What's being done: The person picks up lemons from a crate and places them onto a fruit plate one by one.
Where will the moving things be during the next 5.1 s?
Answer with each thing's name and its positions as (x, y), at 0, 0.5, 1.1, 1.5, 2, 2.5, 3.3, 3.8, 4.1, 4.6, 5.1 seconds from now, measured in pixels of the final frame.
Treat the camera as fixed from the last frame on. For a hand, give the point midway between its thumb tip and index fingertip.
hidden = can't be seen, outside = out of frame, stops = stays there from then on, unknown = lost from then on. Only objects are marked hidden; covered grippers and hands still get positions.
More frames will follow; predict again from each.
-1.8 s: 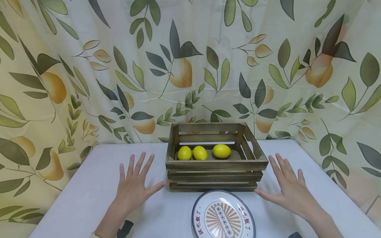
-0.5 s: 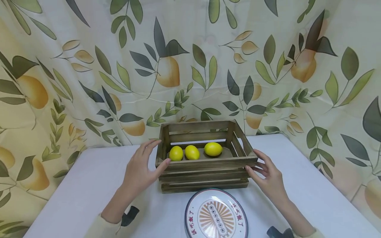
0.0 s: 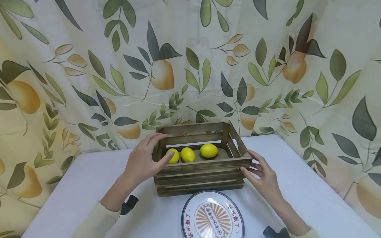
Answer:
left hand: (177, 145) (187, 139) (195, 133) (199, 129) (201, 128) (209, 127) (220, 120) (227, 123) (228, 123) (226, 132) (223, 135)

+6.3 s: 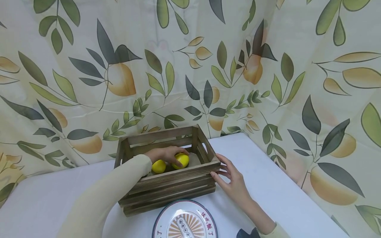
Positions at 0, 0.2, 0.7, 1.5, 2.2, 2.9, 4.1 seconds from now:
yellow lemon: (180, 161) (181, 161) (180, 162) (184, 153) (183, 141) (184, 134) (182, 149)
left hand: (192, 160) (192, 161) (192, 163) (195, 154) (194, 141) (195, 134) (194, 150)

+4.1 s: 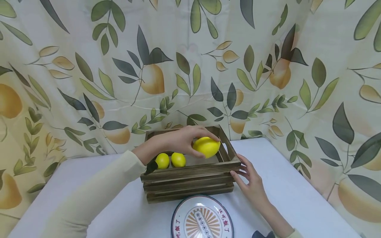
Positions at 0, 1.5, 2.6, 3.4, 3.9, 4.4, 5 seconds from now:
yellow lemon: (207, 147) (211, 190) (199, 206) (196, 208) stops
left hand: (218, 149) (222, 193) (210, 211) (208, 211) (207, 210) (207, 205) (206, 204)

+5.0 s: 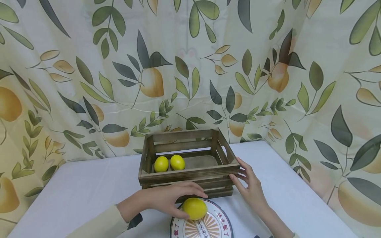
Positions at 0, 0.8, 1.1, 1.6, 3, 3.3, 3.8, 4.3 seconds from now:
left hand: (204, 207) (214, 194) (220, 173) (225, 143) (205, 139) (202, 142) (199, 151) (195, 163)

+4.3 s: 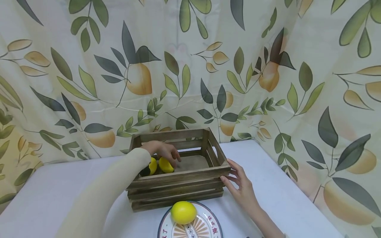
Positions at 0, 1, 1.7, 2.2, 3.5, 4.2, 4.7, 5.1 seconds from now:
yellow lemon: (167, 165) (173, 166) (177, 159) (181, 155) (181, 146) (184, 153) (186, 160) (190, 170)
left hand: (185, 163) (185, 167) (190, 160) (193, 155) (193, 149) (195, 155) (198, 162) (201, 172)

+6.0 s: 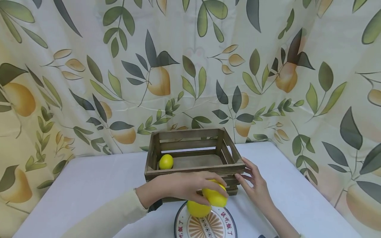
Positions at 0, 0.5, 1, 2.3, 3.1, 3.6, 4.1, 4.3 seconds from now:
yellow lemon: (215, 194) (216, 214) (218, 218) (216, 216) (212, 211) stops
left hand: (224, 201) (226, 217) (228, 222) (223, 211) (214, 197) (196, 169) (185, 157) (182, 156)

